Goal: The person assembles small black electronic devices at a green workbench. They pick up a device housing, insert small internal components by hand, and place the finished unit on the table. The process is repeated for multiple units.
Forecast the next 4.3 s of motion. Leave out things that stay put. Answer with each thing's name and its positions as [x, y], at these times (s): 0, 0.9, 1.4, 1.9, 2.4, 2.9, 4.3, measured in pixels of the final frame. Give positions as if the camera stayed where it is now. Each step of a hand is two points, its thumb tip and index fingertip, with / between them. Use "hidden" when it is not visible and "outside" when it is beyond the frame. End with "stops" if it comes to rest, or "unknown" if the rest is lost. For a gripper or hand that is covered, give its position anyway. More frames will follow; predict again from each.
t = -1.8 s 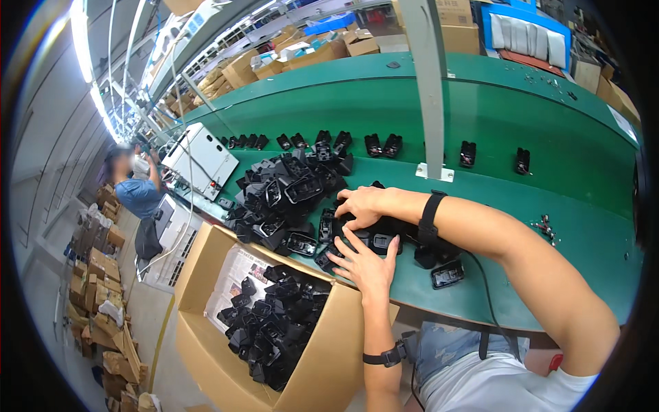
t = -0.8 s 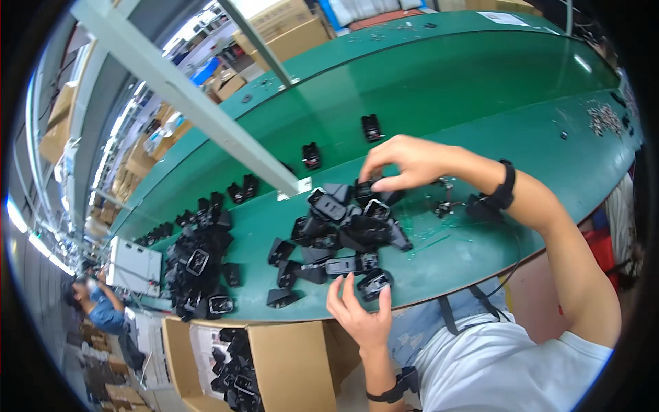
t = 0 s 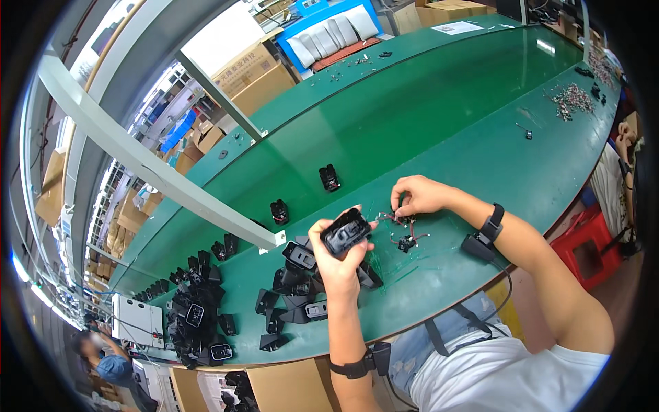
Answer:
black device housing: [345, 233] [367, 214] [382, 217] [382, 218] [386, 212] [377, 212] [385, 222]
small wired component: [396, 217] [397, 216] [395, 211] [392, 220] [389, 229] [389, 228] hidden
left hand: [365, 239]/[334, 221] [370, 229]/[359, 210] [407, 231]/[365, 201] [404, 234]/[368, 204] [410, 229]/[369, 199] [400, 226]/[355, 195] [403, 230]/[377, 218]
right hand: [399, 213]/[396, 208] [399, 214]/[395, 212] [403, 212]/[400, 207] [400, 235]/[395, 229] [395, 232]/[394, 225] [392, 245]/[385, 221] [396, 213]/[391, 219]

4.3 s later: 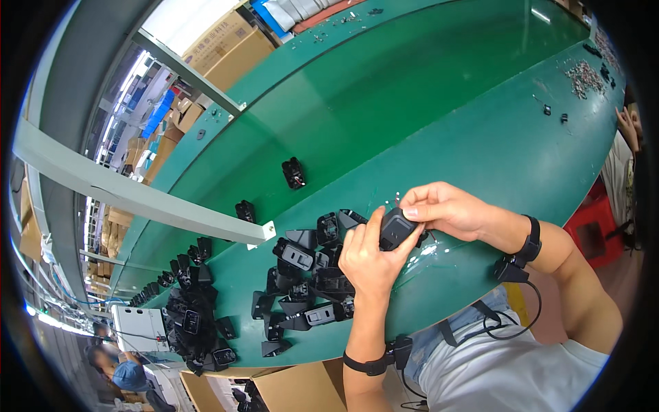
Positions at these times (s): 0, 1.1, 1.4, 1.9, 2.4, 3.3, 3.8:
black device housing: [396, 229] [336, 155] [330, 158] [329, 153] stops
black housing with silver rim: hidden [336, 226] [356, 224] [339, 219] [369, 216] [394, 207] [404, 214]
small wired component: hidden hidden hidden [404, 214] [419, 194] [421, 190] [419, 206]
left hand: [413, 224]/[381, 210] [377, 234]/[354, 212] [374, 227]/[339, 213] [360, 224]/[325, 203] [385, 230]/[358, 196] [410, 219]/[386, 195] [421, 224]/[400, 197]
right hand: [406, 208]/[400, 213] [349, 159]/[331, 149] [355, 152]/[342, 138] [398, 233]/[394, 198] [425, 189]/[410, 185] [429, 188]/[421, 176] [428, 211]/[425, 200]

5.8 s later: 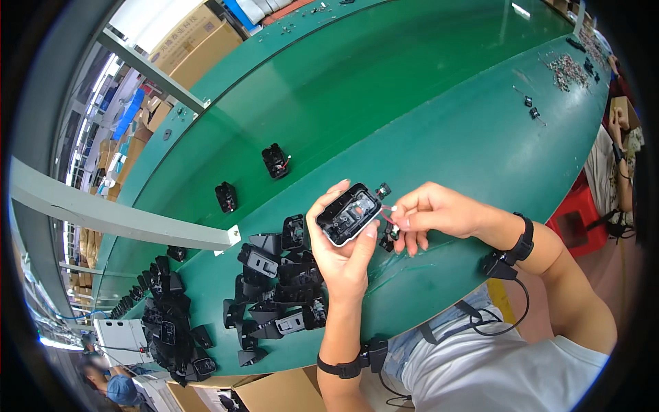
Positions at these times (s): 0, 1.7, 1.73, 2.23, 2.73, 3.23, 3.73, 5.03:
black housing with silver rim: [348, 214] [317, 266] [313, 255] [378, 233] [397, 223] [404, 217] [346, 251] [302, 153]
small wired component: [383, 196] [400, 182] [401, 182] [402, 229] [396, 237] hidden hidden hidden
left hand: [372, 222]/[334, 191] [388, 213]/[350, 198] [383, 212]/[343, 196] [383, 235]/[370, 192] [369, 236]/[369, 192] [384, 235]/[375, 192] [383, 213]/[372, 180] [338, 235]/[315, 215]
right hand: [398, 222]/[395, 234] [406, 184]/[409, 178] [407, 179]/[412, 172] [414, 230]/[416, 224] [408, 238]/[409, 232] [408, 241]/[407, 232] [409, 239]/[392, 210] [326, 160]/[320, 146]

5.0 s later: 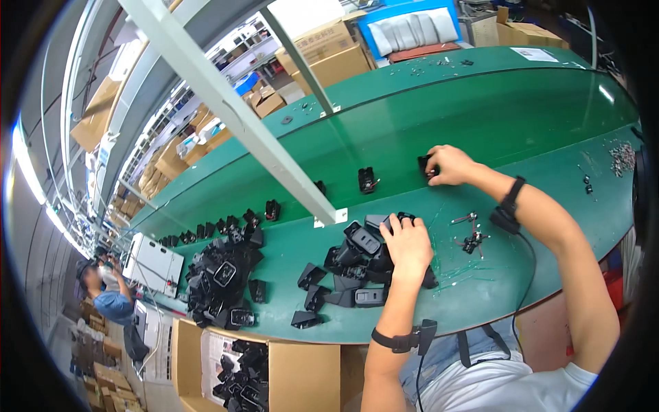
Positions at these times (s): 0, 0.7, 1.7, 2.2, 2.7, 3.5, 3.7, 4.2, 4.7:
black device housing: [404, 220] [439, 213] [480, 216] [493, 220] [494, 219] [493, 210] [490, 207] [484, 212] [484, 215]
small wired component: hidden [471, 216] [490, 209] [488, 239] [488, 236] [488, 235] [485, 233] hidden hidden
left hand: [423, 245]/[412, 223] [440, 221]/[430, 203] [476, 249]/[457, 210] [474, 248]/[466, 209] [474, 245]/[470, 213] [472, 237]/[467, 209] [473, 233]/[465, 206] [462, 221]/[459, 220] [459, 222]/[457, 224]
right hand: [433, 185]/[430, 173] [471, 216]/[464, 203] [494, 214]/[495, 199] [494, 240]/[495, 234] [499, 243]/[498, 237] [493, 244]/[490, 232] [491, 253]/[484, 233] [487, 245]/[479, 234] [491, 237]/[482, 237]

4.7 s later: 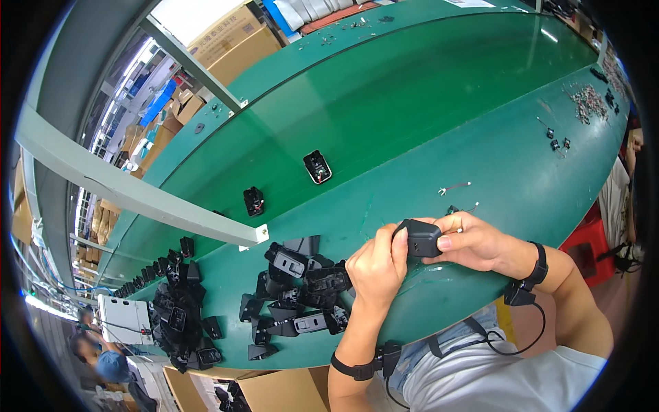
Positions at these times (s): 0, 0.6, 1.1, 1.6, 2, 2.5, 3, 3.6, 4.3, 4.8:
black device housing: [420, 238] [413, 254] [383, 258] [369, 148] [356, 157] stops
black device housing: hidden hidden hidden hidden [398, 239] [394, 241] [399, 239] [393, 229] [400, 224] [396, 234]
small wired component: hidden hidden hidden hidden hidden hidden hidden [470, 186] [409, 198] [400, 219]
left hand: [395, 228]/[393, 228] [388, 233]/[390, 229] [365, 220]/[356, 217] [366, 267]/[354, 237] [399, 256]/[397, 218] [398, 254]/[385, 225] [411, 250]/[391, 222] [401, 240]/[381, 220] [416, 235]/[389, 210] [390, 212]/[388, 198]
right hand: [438, 243]/[427, 245] [439, 248]/[423, 249] [420, 245]/[409, 229] [384, 151]/[376, 145] [447, 190]/[436, 175] [436, 187]/[435, 181] [560, 122]/[567, 116] [462, 195]/[453, 185] [417, 208]/[409, 184] [416, 231]/[409, 224]

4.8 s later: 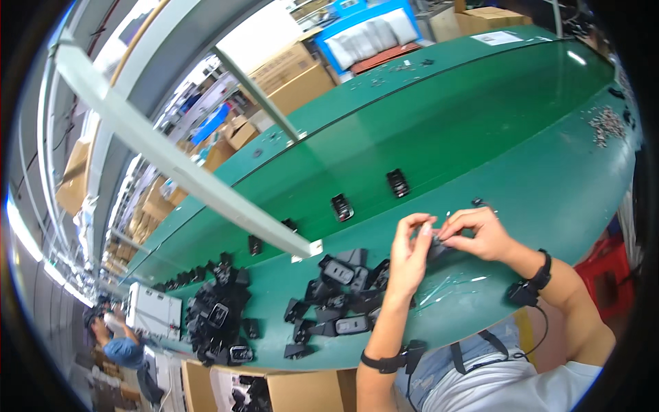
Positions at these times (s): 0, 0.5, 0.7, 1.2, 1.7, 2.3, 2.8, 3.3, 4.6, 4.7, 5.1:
black device housing: [432, 245] [439, 250] [437, 257] [438, 251] [433, 252] [444, 257] [444, 256] [437, 260] [412, 261] [414, 260] [415, 266]
small wired component: [437, 233] [449, 236] [452, 240] [453, 235] [452, 237] [449, 252] [446, 249] hidden hidden hidden hidden
left hand: [429, 226]/[427, 216] [424, 232]/[436, 221] [434, 239]/[447, 231] [454, 246]/[446, 227] [446, 247]/[440, 230] [431, 240]/[442, 229] [416, 238]/[441, 224] [406, 226]/[436, 215] [387, 233]/[404, 227] [391, 236]/[406, 227] [393, 237]/[408, 230]
right hand: [448, 243]/[443, 237] [456, 237]/[456, 231] [459, 237]/[460, 232] [459, 236]/[460, 227] [461, 234]/[461, 226] [455, 254]/[456, 251] [451, 257]/[447, 238] [444, 280]/[436, 254] [429, 284]/[426, 273] [429, 283]/[425, 273] [428, 294]/[418, 274]

